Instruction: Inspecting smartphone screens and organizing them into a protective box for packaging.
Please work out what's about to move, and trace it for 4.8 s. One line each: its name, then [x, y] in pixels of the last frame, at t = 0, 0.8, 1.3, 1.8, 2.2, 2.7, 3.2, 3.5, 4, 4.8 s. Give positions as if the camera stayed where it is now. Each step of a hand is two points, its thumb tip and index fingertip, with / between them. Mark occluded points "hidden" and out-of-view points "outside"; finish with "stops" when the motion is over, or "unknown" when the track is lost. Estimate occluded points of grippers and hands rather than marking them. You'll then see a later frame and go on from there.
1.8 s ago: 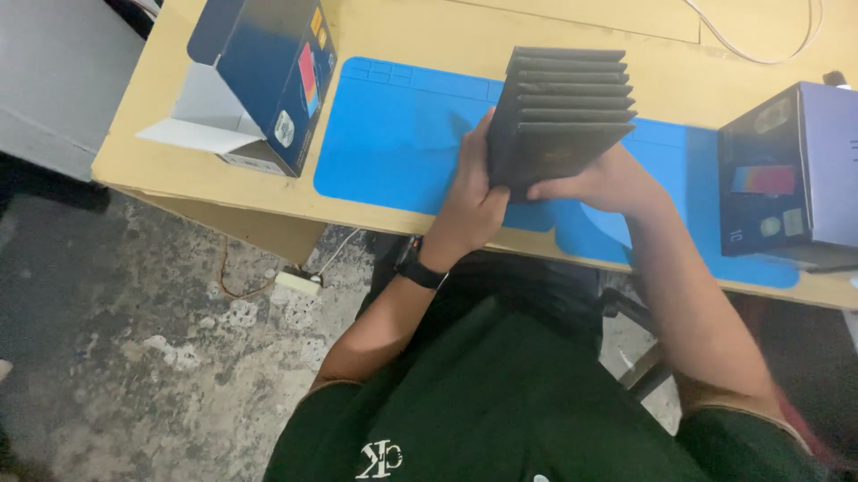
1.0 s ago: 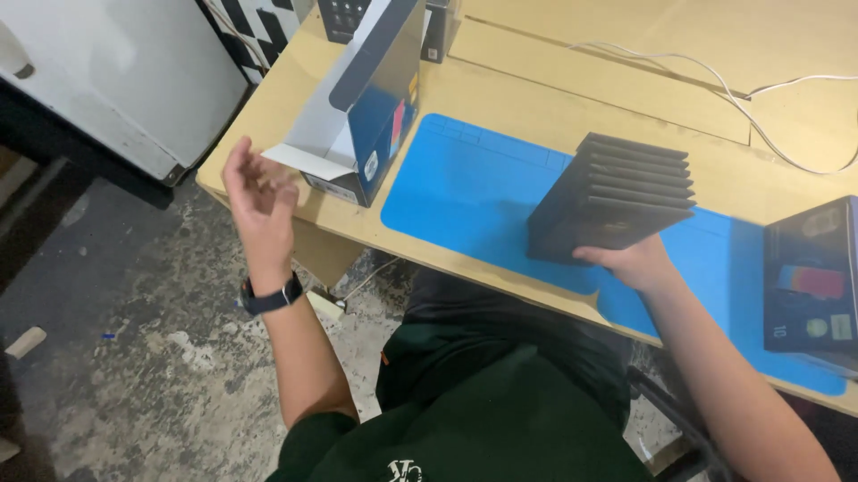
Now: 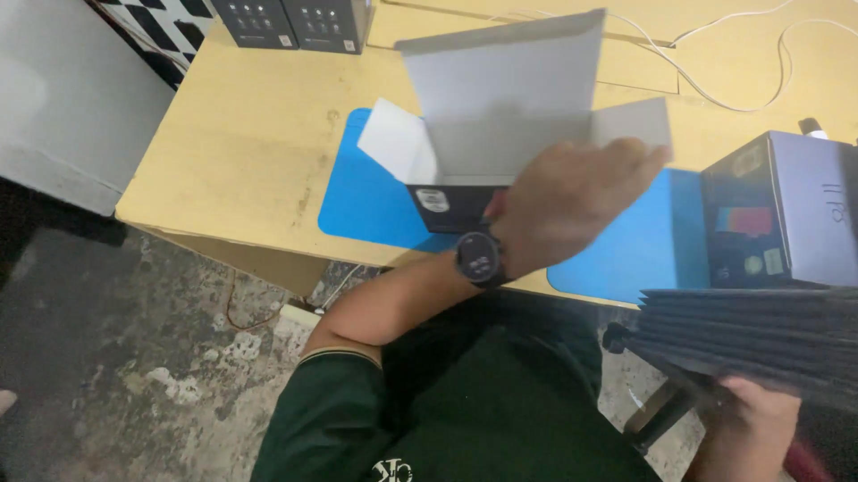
stack of black screen packets: [751, 341] [761, 313] [684, 156] [669, 187] [652, 211] [572, 224] [566, 200] [498, 176] [484, 196] [484, 196]
dark printed cardboard box with white interior: [503, 154] [536, 198] [534, 188] [560, 181] [576, 192] [539, 187] [531, 182] [505, 184] [476, 207] [484, 199]
left hand: [613, 161]/[669, 150] [457, 235]/[402, 157] [488, 248]/[465, 148] [531, 258]/[534, 128] [539, 269]/[549, 145] [515, 256]/[517, 146] [526, 240]/[532, 166] [485, 230]/[461, 139] [433, 253]/[410, 169] [414, 197]/[390, 143]
right hand: [666, 262]/[680, 232] [669, 238]/[680, 186] [613, 227]/[620, 167] [613, 258]/[613, 196] [597, 280]/[609, 173] [531, 268]/[551, 178] [526, 245]/[562, 149] [500, 253]/[528, 153] [570, 213]/[590, 180] [547, 211]/[560, 159]

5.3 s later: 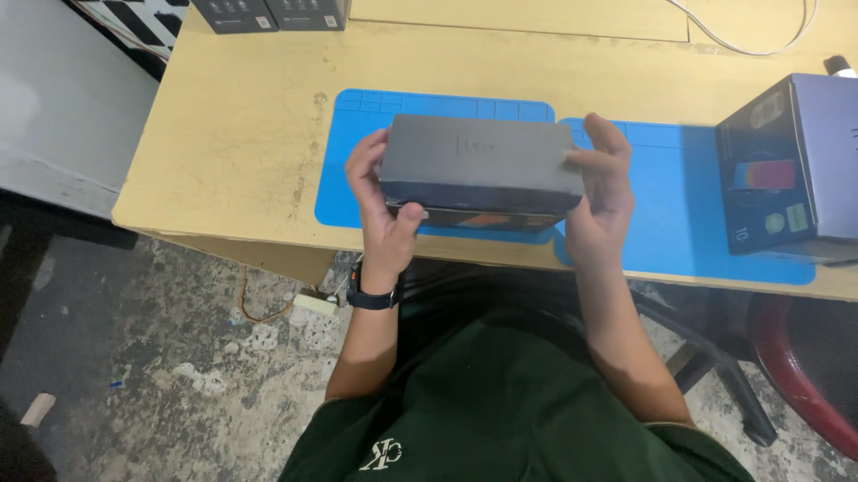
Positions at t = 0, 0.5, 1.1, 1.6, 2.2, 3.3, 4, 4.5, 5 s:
dark printed cardboard box with white interior: [480, 169] [479, 167] [479, 167] [472, 181] outside [831, 155] stops
dark printed cardboard box with white interior: [235, 15] [235, 15] [235, 15] [235, 15] [235, 15] [235, 15] [235, 15] [235, 15] outside
dark printed cardboard box: [310, 13] [310, 13] [310, 13] [310, 13] [310, 13] [310, 13] [310, 13] outside outside
left hand: [417, 207]/[379, 140] [405, 188]/[409, 162] [404, 189]/[412, 179] [382, 192]/[395, 168] [440, 200]/[451, 179] [461, 210]/[462, 206] [344, 123]/[333, 84] [314, 50]/outside outside
right hand: [570, 177]/[569, 162] [552, 192]/[544, 188] [547, 195]/[535, 193] [503, 252]/[561, 163] outside [831, 193]/outside [374, 55]/[395, 42] outside outside

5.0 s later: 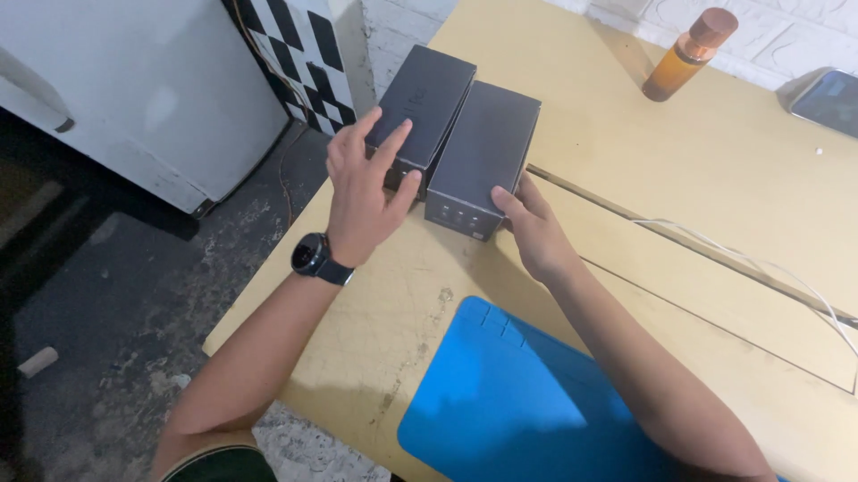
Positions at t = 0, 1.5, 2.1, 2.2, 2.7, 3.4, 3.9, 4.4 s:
dark printed cardboard box with white interior: [420, 110] outside outside outside outside outside outside outside
dark printed cardboard box: [484, 158] [428, 169] stops
left hand: [417, 173]/[417, 135] outside outside outside outside outside outside outside
right hand: [478, 181]/[503, 160] [754, 403]/[648, 341] outside outside outside outside [846, 435]/outside outside

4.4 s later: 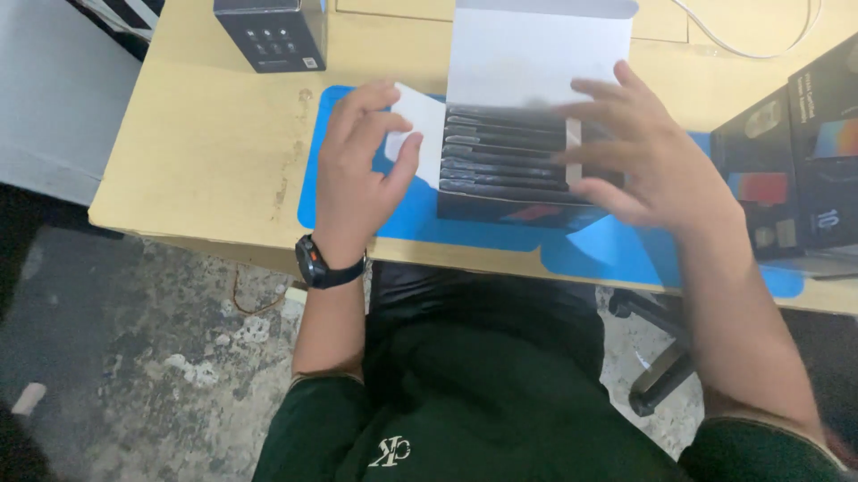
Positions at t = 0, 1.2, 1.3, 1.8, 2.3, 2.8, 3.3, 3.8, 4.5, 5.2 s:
stack of black screen packets: [507, 151] [507, 151] [507, 151] [507, 151] [507, 151] [507, 151] [493, 179] [493, 182] [500, 177] [518, 154]
left hand: [420, 134]/[413, 133] [477, 214]/[465, 193] [481, 211]/[468, 197] [512, 209]/[484, 150] [514, 210]/[484, 150] [513, 230]/[513, 198] [508, 233]/[515, 208] [499, 250]/[518, 221] [508, 256]/[523, 224] [444, 251]/[430, 217]
right hand: [576, 181]/[555, 149] [607, 228]/[621, 185] [608, 226]/[621, 187] [610, 225]/[618, 188] [664, 212]/[669, 195] [524, 153]/[528, 120] [513, 171]/[521, 135] [514, 208]/[509, 118] [495, 213]/[500, 133] [539, 172]/[554, 136]

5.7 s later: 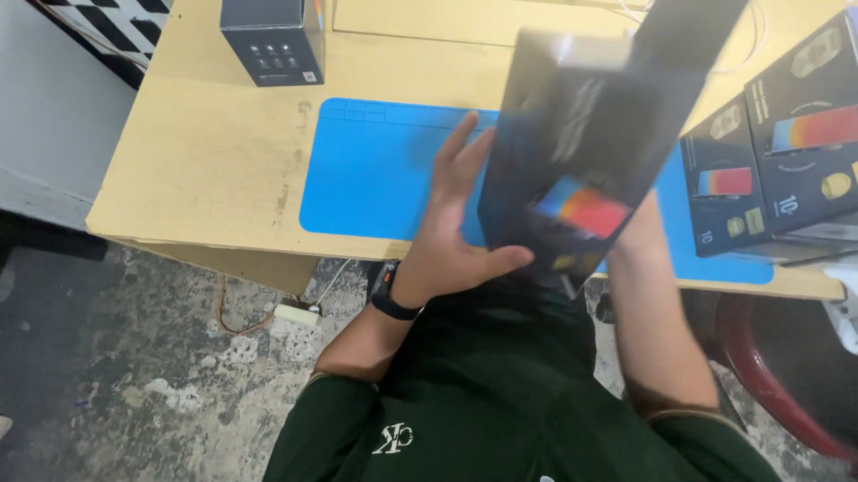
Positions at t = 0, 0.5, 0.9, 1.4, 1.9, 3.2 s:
dark printed cardboard box with white interior: [583, 161] [381, 134] [460, 193] [378, 163] [205, 128] [196, 120]
stack of black screen packets: [588, 141] [657, 145] [554, 199] [465, 247] [288, 201] [289, 181]
left hand: [533, 264]/[491, 130] [339, 186]/[307, 133] [370, 196]/[389, 205] [301, 179]/[314, 142] [107, 152]/[159, 130] [100, 148]/[144, 134]
right hand: [561, 147]/[558, 104] [675, 152]/[658, 142] [593, 158]/[579, 164] [450, 142]/[451, 150] [319, 125]/[341, 133] [309, 158]/[331, 129]

